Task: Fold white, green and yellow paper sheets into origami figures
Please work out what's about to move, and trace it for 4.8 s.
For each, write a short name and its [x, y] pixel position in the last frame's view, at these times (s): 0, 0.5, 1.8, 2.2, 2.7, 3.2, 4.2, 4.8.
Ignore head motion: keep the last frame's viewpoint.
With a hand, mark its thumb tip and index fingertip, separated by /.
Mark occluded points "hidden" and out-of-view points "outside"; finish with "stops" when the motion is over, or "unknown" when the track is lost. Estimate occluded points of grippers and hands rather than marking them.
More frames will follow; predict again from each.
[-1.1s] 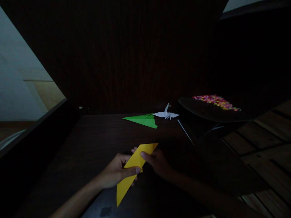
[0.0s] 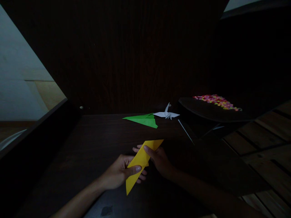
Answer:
yellow origami boat: [140, 161] [141, 161] [146, 150] [145, 150] [142, 154] [139, 162] [136, 162] [138, 157]
left hand: [144, 169]/[145, 170] [144, 169]/[146, 170] [141, 162]/[140, 167] [137, 155]/[139, 164] [140, 157]/[140, 163] [142, 168]/[140, 169] [144, 164]/[148, 165] [142, 160]/[146, 163]
right hand: [145, 146]/[138, 147] [151, 139]/[141, 143] [160, 131]/[150, 133] [152, 139]/[148, 137] [145, 150]/[146, 145] [145, 151]/[146, 145] [140, 160]/[140, 160] [141, 157]/[141, 159]

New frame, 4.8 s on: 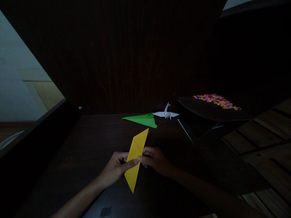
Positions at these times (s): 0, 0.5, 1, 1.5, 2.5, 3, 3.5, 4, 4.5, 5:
yellow origami boat: [135, 157] [138, 166] [142, 165] [140, 159] [131, 152] [131, 147] [139, 153] [137, 154] [137, 151] [137, 147]
left hand: [140, 160]/[144, 163] [137, 157]/[137, 163] [136, 156]/[135, 168] [133, 152]/[134, 163] [129, 149]/[128, 154] [129, 148]/[129, 150] [136, 153]/[135, 153] [135, 153]/[133, 160] [133, 149]/[131, 148] [125, 144]/[126, 159]
right hand: [139, 157]/[139, 159] [140, 161]/[145, 165] [141, 157]/[140, 154] [142, 159]/[140, 153] [142, 159]/[143, 155] [144, 146]/[147, 152] [142, 151]/[149, 158] [141, 152]/[146, 157] [144, 146]/[148, 155] [149, 140]/[151, 158]

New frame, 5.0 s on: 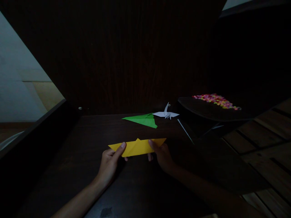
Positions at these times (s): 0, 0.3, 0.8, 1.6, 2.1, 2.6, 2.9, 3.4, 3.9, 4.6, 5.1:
yellow origami boat: [137, 148] [137, 146] [138, 143] [137, 143] [136, 143] [135, 143] [134, 141] [128, 142] [127, 151] [136, 166] [138, 168]
left hand: [126, 145]/[127, 159] [123, 143]/[122, 157] [118, 141]/[120, 150] [117, 142]/[118, 141] [113, 140]/[117, 141] [112, 139]/[115, 138] [111, 139]/[114, 137] [119, 141]/[113, 132] [127, 148]/[123, 136] [138, 158]/[140, 153] [140, 163]/[142, 151]
right hand: [150, 140]/[152, 158] [152, 137]/[151, 156] [153, 135]/[147, 136] [157, 133]/[150, 134] [158, 133]/[151, 134] [158, 133]/[151, 132] [156, 135]/[150, 135] [151, 143]/[146, 142] [147, 150]/[142, 151] [140, 163]/[141, 158] [140, 163]/[142, 154]

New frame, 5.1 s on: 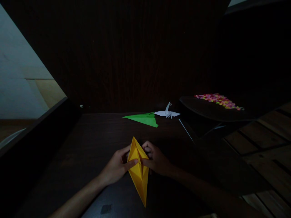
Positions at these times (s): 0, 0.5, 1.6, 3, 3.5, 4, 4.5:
yellow origami boat: [139, 166] [139, 164] [135, 166] [138, 163] [140, 160] stops
left hand: [141, 161]/[142, 150] [140, 159]/[142, 149] [136, 160]/[138, 154] [132, 162]/[138, 148] [135, 158]/[138, 142] [135, 154]/[139, 143] [135, 153]/[139, 144]
right hand: [141, 162]/[142, 153] [142, 159]/[144, 151] [142, 155]/[142, 152] [145, 158]/[143, 146] stops

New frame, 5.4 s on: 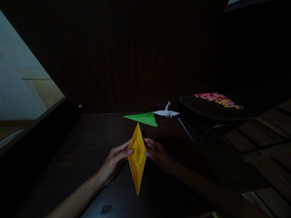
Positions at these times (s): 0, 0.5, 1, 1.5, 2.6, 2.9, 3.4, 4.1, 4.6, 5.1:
yellow origami boat: [137, 155] [137, 156] [136, 154] [136, 152] [139, 154] [140, 154] [137, 158] [138, 160] [134, 144] [133, 142]
left hand: [134, 150]/[138, 138] [134, 149]/[140, 140] [135, 149]/[139, 143] [135, 151]/[134, 138] [129, 150]/[127, 141] [131, 155]/[126, 142] [127, 150]/[124, 139] [120, 145]/[123, 148] [114, 142]/[118, 140] [114, 140]/[117, 139]
right hand: [144, 154]/[140, 141] [143, 154]/[139, 142] [144, 148]/[142, 143] [143, 149]/[145, 143] [146, 147]/[148, 142] [146, 146]/[148, 141] [144, 151]/[145, 144] [144, 149]/[144, 148] [153, 143]/[153, 139] [153, 138]/[152, 139]

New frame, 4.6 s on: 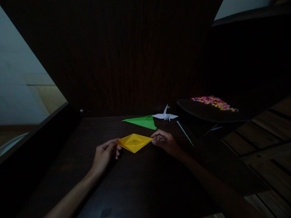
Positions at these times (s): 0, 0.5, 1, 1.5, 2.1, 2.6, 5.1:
yellow origami boat: [135, 143] [134, 141] [134, 141] [134, 142] [139, 141] [166, 129] [175, 123]
left hand: [117, 141]/[121, 140] [118, 139]/[119, 139] [117, 138]/[118, 138] [118, 139]/[119, 140] [124, 138]/[124, 138] [154, 123]/[153, 125] unknown
right hand: [152, 141]/[151, 138] [152, 137]/[151, 138] [152, 137]/[151, 136] [151, 138]/[151, 138] [155, 136]/[155, 136] [184, 125]/[182, 126] [195, 122]/[193, 123]

